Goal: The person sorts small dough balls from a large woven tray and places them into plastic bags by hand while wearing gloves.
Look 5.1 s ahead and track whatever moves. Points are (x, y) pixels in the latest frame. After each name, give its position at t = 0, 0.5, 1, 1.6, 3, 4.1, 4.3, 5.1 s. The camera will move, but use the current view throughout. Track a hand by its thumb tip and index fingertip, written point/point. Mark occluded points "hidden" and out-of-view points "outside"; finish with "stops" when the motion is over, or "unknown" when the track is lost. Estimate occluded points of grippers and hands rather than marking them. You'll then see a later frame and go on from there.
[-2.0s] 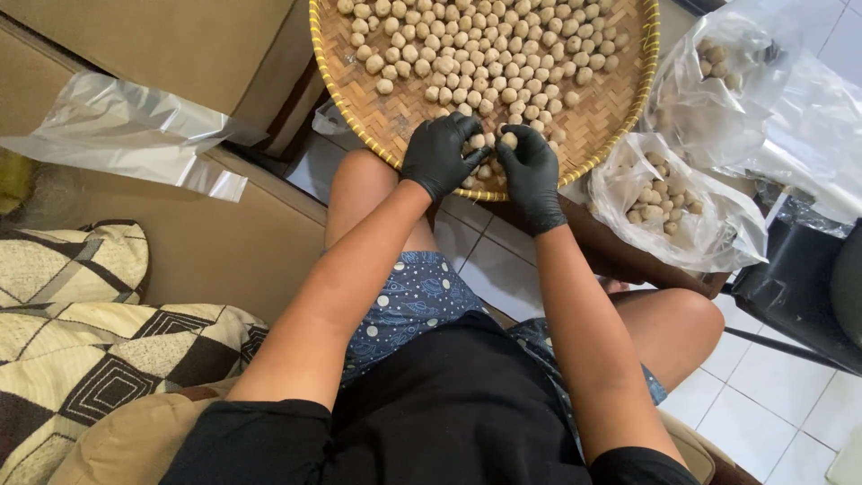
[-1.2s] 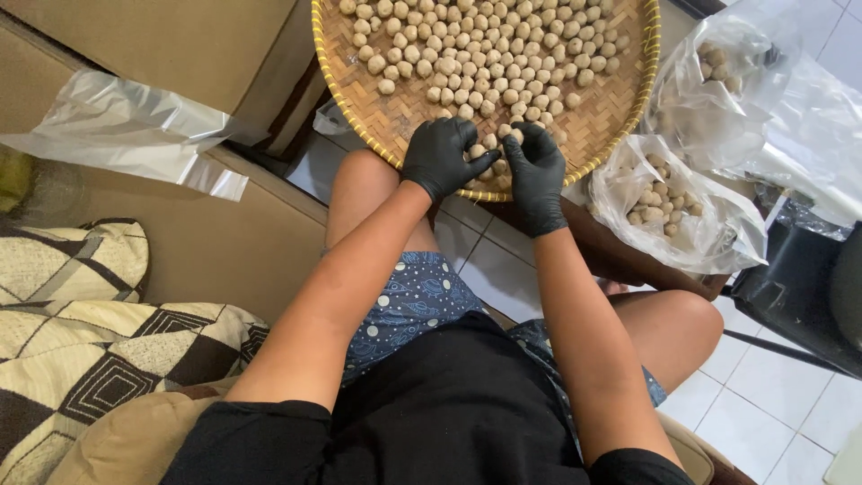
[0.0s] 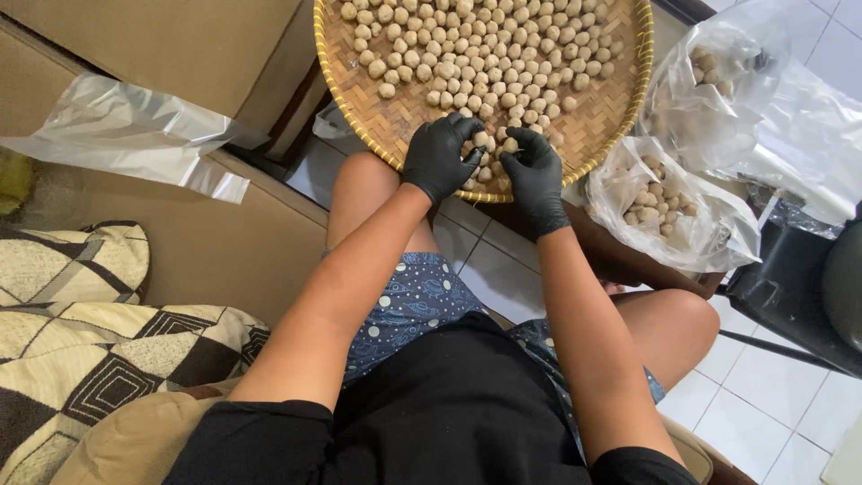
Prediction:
handful of beige dough balls: (510, 144) (496, 146) (520, 132) (685, 214) (679, 228) (677, 226) hidden hidden
right hand: (501, 152)/(512, 129) (483, 145)/(488, 132) (519, 141)/(524, 117) (685, 218)/(678, 224) (688, 215)/(679, 213) (695, 218)/(672, 212) (684, 213)/(675, 211) (632, 217)/(639, 207)

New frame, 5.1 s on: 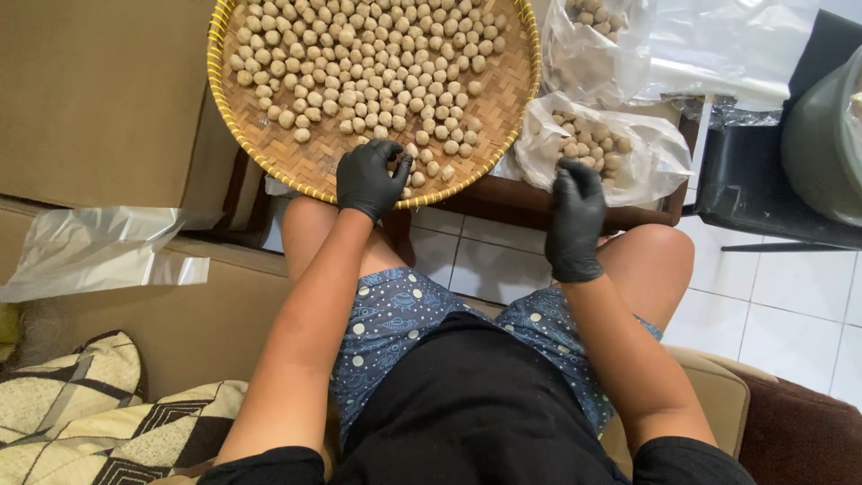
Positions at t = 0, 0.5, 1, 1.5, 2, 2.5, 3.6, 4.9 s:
left hand: (409, 159)/(401, 152) (406, 155)/(395, 149) (409, 162)/(401, 148) (411, 170)/(407, 158) (408, 170)/(406, 157) (415, 174)/(408, 162) (409, 152)/(400, 129) (404, 121)/(382, 78)
right hand: (561, 172)/(563, 161) (453, 165)/(454, 151) (432, 176)/(432, 138) (423, 173)/(421, 159) (422, 177)/(416, 157) (419, 175)/(420, 161) stops

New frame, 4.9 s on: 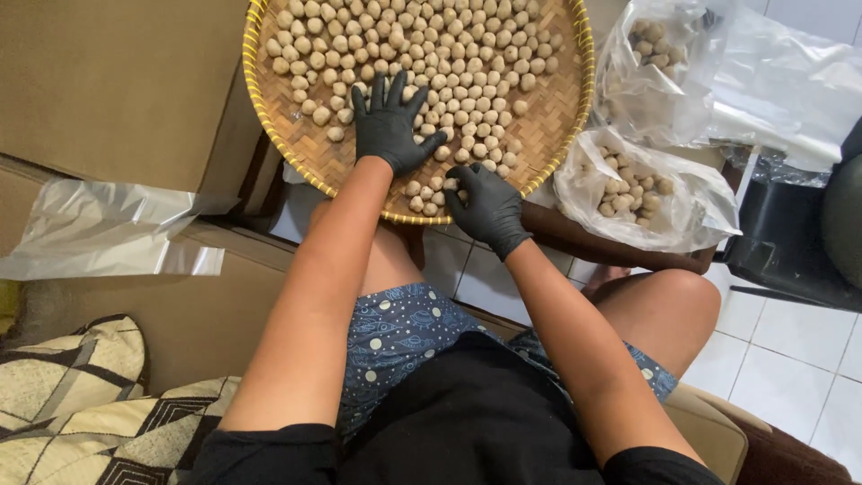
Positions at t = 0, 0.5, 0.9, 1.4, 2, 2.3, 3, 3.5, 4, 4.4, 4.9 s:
beige dough ball: hidden hidden (412, 133) (424, 134) (434, 147) (436, 144) (456, 165) (463, 177) (464, 174) (470, 165) (535, 167)
handful of beige dough balls: hidden hidden hidden hidden (448, 172) (452, 171) (480, 159) (475, 168) (478, 167) (483, 164) (552, 172)
left hand: (445, 135)/(426, 86) (436, 158)/(443, 124) (428, 161)/(430, 140) (420, 134)/(418, 120) (400, 125)/(443, 125) (419, 133)/(445, 124) (475, 173)/(461, 153) (477, 178)/(470, 166) (474, 176)/(473, 155) (473, 177)/(470, 145) (482, 183)/(473, 155)
right hand: (449, 191)/(453, 175) (449, 196)/(454, 177) (453, 196)/(457, 180) (454, 196)/(459, 183) (443, 183)/(455, 161) (446, 172)/(458, 166) (475, 172)/(481, 144) (466, 172)/(471, 151) (467, 171)/(473, 155) (462, 170)/(471, 152) (534, 172)/(549, 152)

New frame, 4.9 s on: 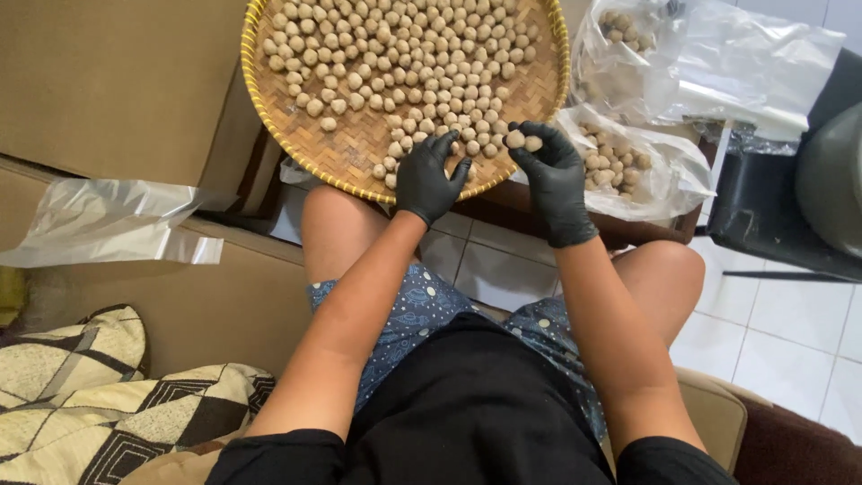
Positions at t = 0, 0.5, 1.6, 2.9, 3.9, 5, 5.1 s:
handful of beige dough balls: (531, 143) (610, 163) hidden hidden hidden hidden hidden
left hand: (467, 161)/(457, 135) (458, 168)/(449, 149) (465, 169)/(450, 147) (460, 164)/(453, 153) (461, 161)/(457, 142) (455, 154)/(460, 125) (456, 151)/(459, 126)
right hand: (513, 144)/(526, 124) (600, 169)/(602, 151) (611, 147)/(613, 140) (460, 159)/(461, 145) (456, 147)/(461, 133) (462, 129)/(456, 143) (461, 130)/(455, 141)

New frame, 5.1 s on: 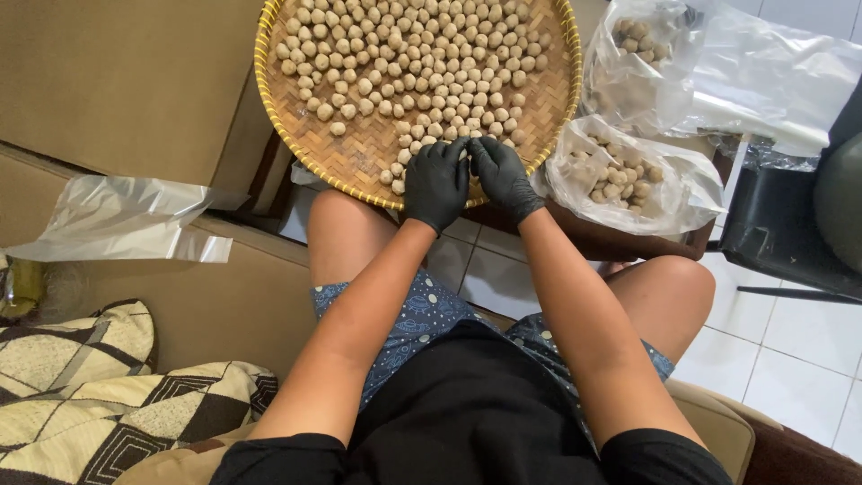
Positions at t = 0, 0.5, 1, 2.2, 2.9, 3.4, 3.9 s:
handful of beige dough balls: hidden (481, 145) hidden (470, 167) (475, 159) stops
left hand: (463, 160)/(467, 135) (465, 158)/(462, 137) (462, 155)/(458, 150) (459, 159)/(458, 137) (464, 157)/(461, 141) (457, 167)/(460, 123) (461, 164)/(458, 134)
right hand: (470, 138)/(464, 149) (475, 142)/(470, 139) (465, 143)/(464, 142) (458, 171)/(465, 158) (467, 164)/(467, 150) stops

